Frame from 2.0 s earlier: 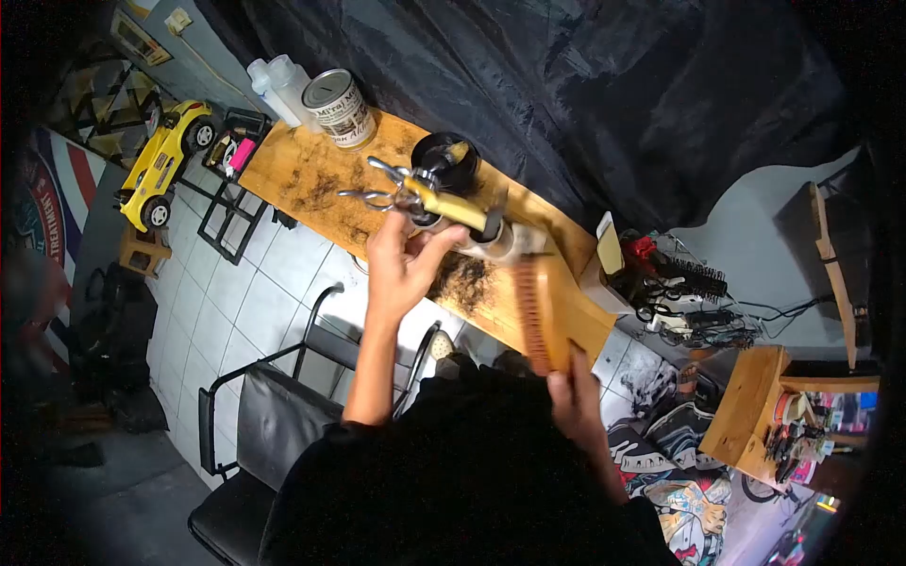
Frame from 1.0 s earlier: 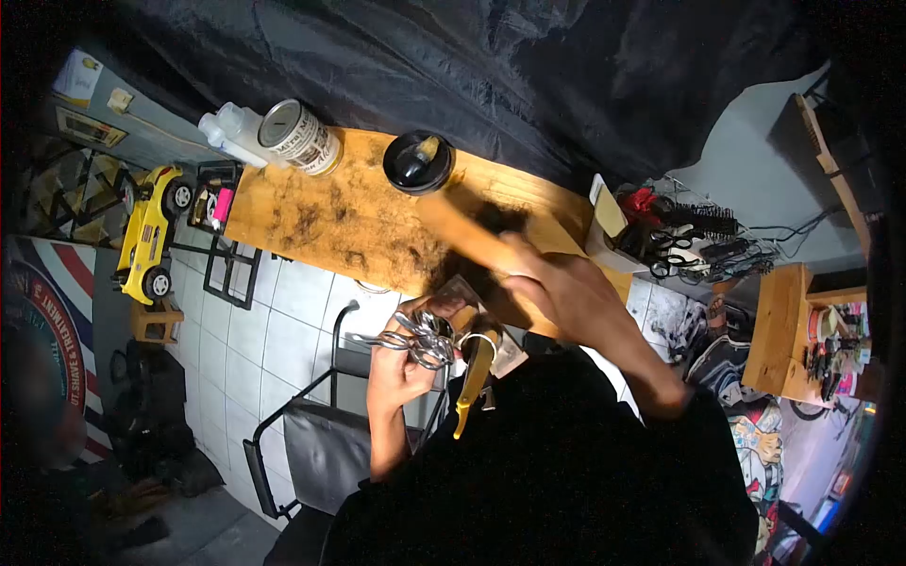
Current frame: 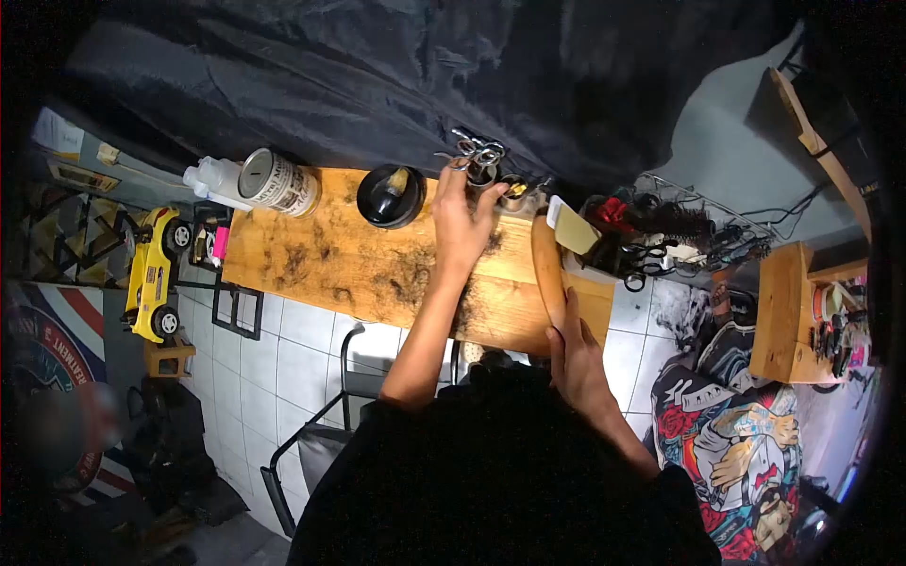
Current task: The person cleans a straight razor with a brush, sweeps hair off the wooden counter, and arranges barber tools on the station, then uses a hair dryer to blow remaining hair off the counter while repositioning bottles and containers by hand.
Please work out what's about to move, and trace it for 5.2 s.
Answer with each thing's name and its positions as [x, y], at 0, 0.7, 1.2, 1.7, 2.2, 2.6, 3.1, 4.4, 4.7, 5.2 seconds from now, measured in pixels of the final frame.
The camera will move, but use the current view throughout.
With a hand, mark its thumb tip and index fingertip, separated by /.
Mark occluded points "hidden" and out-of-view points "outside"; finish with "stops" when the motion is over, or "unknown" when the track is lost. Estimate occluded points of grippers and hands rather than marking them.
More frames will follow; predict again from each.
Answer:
long wooden brush: [549, 280] [480, 257] [408, 219] [354, 217] [396, 240] [460, 241] [427, 255] [288, 227] [314, 204] [332, 252]
black bowl with shaving brush: [391, 195] [378, 198] [295, 254] [292, 268] [317, 221] [375, 190] stops
tin can with coin slot: [279, 183] [279, 183] [279, 183] [279, 183] [279, 183] [279, 183] [279, 183] [219, 244] [219, 231] [283, 174]
left hand: [498, 184]/[481, 165] [375, 232]/[365, 226] [298, 289]/[285, 288] [291, 306]/[279, 304] [309, 257]/[291, 250] [369, 220]/[353, 210] [308, 200]/[248, 204] [218, 262]/[183, 236] [217, 249]/[185, 222] [283, 192]/[252, 162]
right hand: [553, 334]/[577, 288] [493, 303]/[499, 262] [434, 241]/[426, 211] [369, 228]/[357, 202] [408, 264]/[404, 229] [490, 281]/[484, 237] [460, 294]/[448, 248] [293, 243]/[304, 220] [322, 220]/[329, 194] [345, 277]/[347, 246]

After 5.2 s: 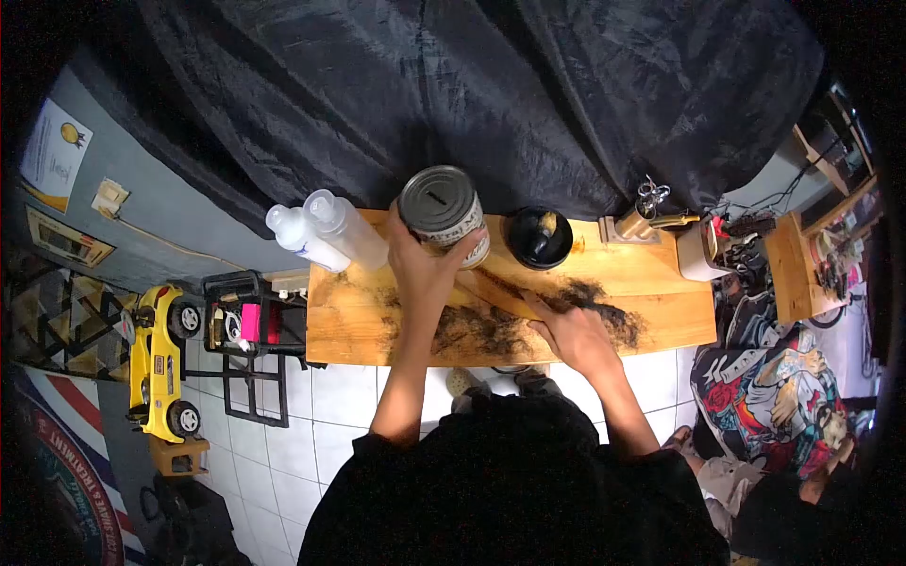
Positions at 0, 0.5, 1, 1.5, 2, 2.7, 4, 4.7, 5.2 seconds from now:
long wooden brush: [510, 300] [485, 306] [445, 274] [422, 263] [393, 257] [380, 255] [376, 305] [424, 292] [596, 323]
clear plastic bottle: [347, 229] [347, 229] [340, 224] [318, 236] [296, 300] [263, 337] [300, 294] [343, 227] [351, 229]
white bottle with blue label: [306, 239] [306, 239] [306, 239] [306, 239] [306, 236] [262, 267] [305, 232] [294, 229] [294, 229]
left hand: [478, 232]/[409, 197] [492, 233]/[416, 197] [353, 218]/[293, 205] [321, 238]/[269, 223] [279, 234]/[251, 209] [226, 272]/[210, 260] [289, 211]/[268, 205] [334, 179]/[316, 180] [359, 196]/[321, 179]
right hand: [535, 323]/[527, 291] [504, 331]/[500, 294] [477, 313]/[464, 271] [445, 286]/[441, 261] [416, 282]/[413, 256] [393, 272]/[394, 254] [398, 325]/[397, 310] [444, 327]/[446, 291] [601, 369]/[620, 339]

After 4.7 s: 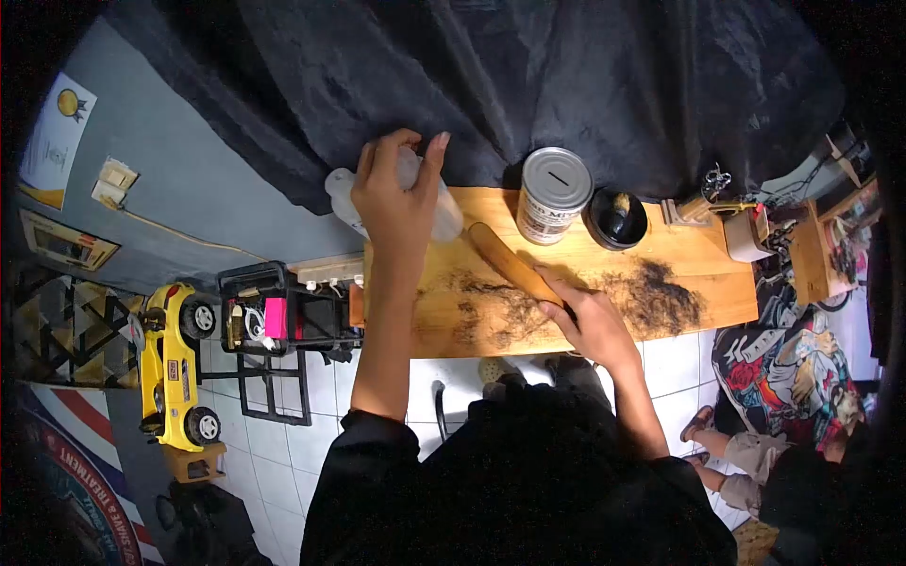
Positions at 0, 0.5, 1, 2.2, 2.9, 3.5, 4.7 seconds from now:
long wooden brush: [521, 273] [677, 302] [678, 303] [356, 339] [491, 307] [580, 337] [639, 319]
left hand: [444, 140]/[418, 140] [470, 162]/[425, 139] [598, 309]/[597, 295] [364, 345]/[342, 337] [494, 318]/[487, 300] [580, 350]/[584, 322] [641, 333]/[640, 307]
right hand: [547, 310]/[545, 272] [685, 345]/[699, 316] [679, 348]/[696, 312] [382, 391]/[378, 339] [458, 376]/[491, 327] [512, 392]/[552, 357] [583, 370]/[612, 332]

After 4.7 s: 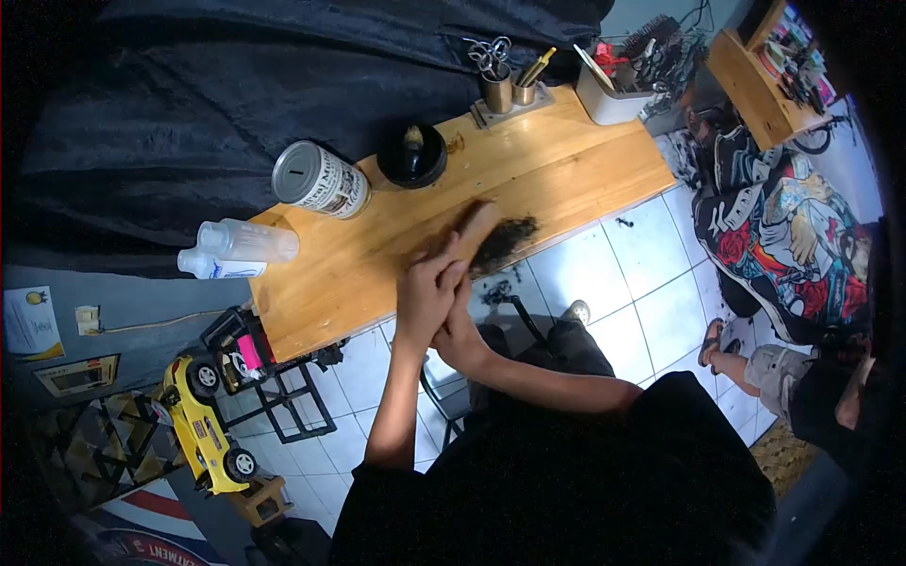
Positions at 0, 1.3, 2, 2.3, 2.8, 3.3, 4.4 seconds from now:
long wooden brush: [466, 248] [699, 265] [714, 202] [698, 174] [730, 114] [717, 66] [705, 57]
left hand: [461, 264]/[454, 237] [691, 266]/[678, 239] [674, 200]/[679, 205] [678, 161]/[686, 165] [698, 119]/[703, 133] [693, 68]/[682, 59] [704, 63]/[687, 54]
right hand: [422, 320]/[447, 271] [671, 298]/[687, 263] [743, 218]/[746, 194] [749, 152]/[748, 133] [747, 97]/[746, 92] [711, 51]/[707, 48] [702, 51]/[700, 49]

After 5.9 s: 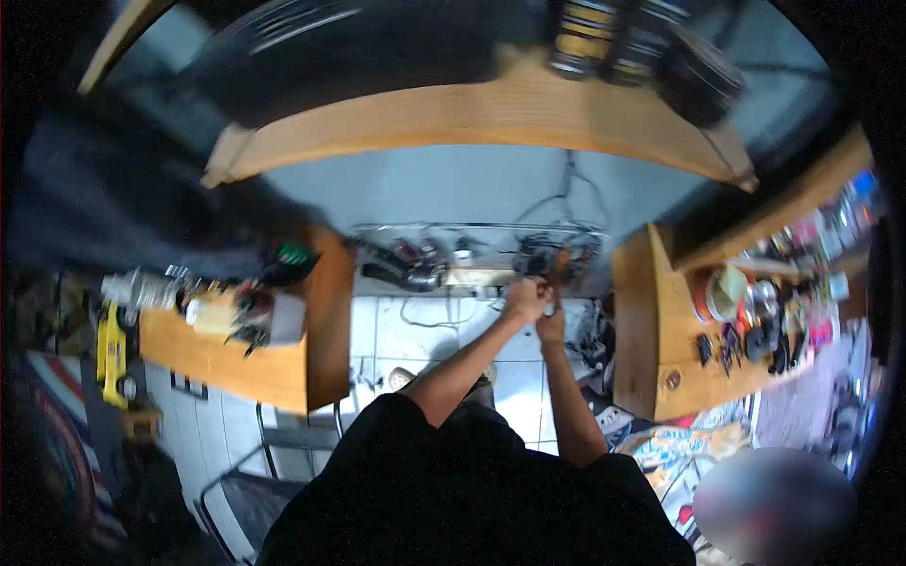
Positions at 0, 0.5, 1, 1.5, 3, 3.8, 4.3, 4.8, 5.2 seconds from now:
white container of combs and brushes: [272, 317] [272, 317] [272, 317] [272, 317] [272, 317] [215, 359] [214, 363] [226, 340] [244, 326]
black hair dryer: [402, 276] [402, 276] [402, 276] [402, 276] [409, 290] [376, 364] [380, 362] [386, 369] [388, 339]
left hand: [547, 291]/[546, 286] [327, 431]/[327, 417] [270, 501]/[269, 489] [285, 474]/[286, 460] [291, 350]/[243, 334] [224, 365]/[195, 367] [223, 367]/[196, 373] [235, 348]/[205, 352] [253, 338]/[226, 344]
right hand: [536, 307]/[553, 293] [365, 394]/[363, 393] [278, 479]/[273, 473] [289, 455]/[286, 445] [407, 329]/[410, 328] [382, 401]/[373, 393] [389, 390]/[387, 367] [406, 379]/[404, 359] [415, 359]/[413, 341]

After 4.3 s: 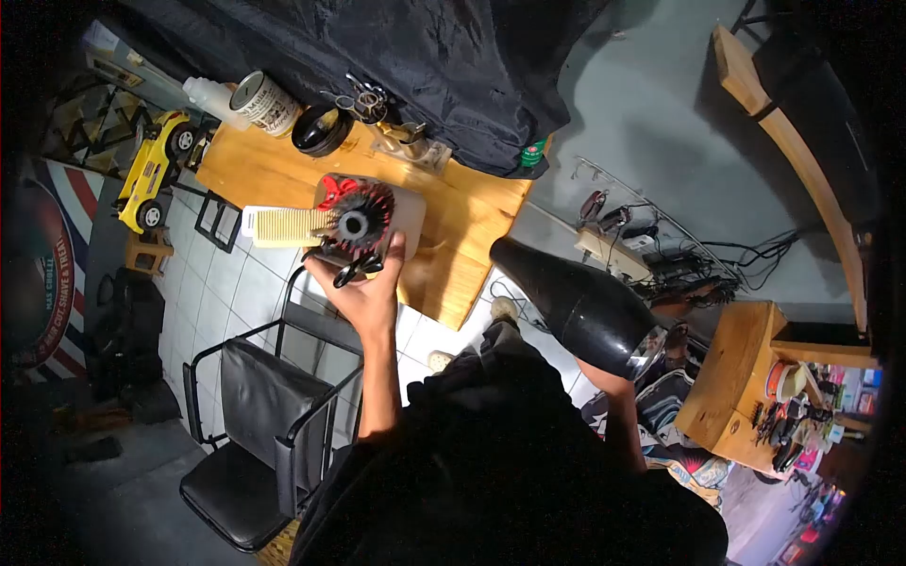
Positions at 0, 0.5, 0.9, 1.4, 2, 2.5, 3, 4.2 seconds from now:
white container of combs and brushes: [368, 226] [405, 204] [439, 198] [459, 192] stops
black hair dryer: [583, 311] [584, 320] [599, 291] [630, 281] [622, 273] [604, 266] [573, 299] [637, 279]
left hand: [398, 239]/[332, 230] [429, 221]/[370, 207] [464, 220]/[410, 210] [487, 209]/[423, 185] [499, 291]/[505, 295] [589, 319]/[594, 312] [553, 338]/[557, 326] [410, 134]/[381, 117]
right hand: [573, 342]/[579, 317] [596, 338]/[601, 317] [613, 322]/[616, 304] [616, 310]/[619, 296] [602, 308]/[602, 296] [596, 316]/[592, 303] [600, 327]/[598, 312] [606, 318]/[611, 309]

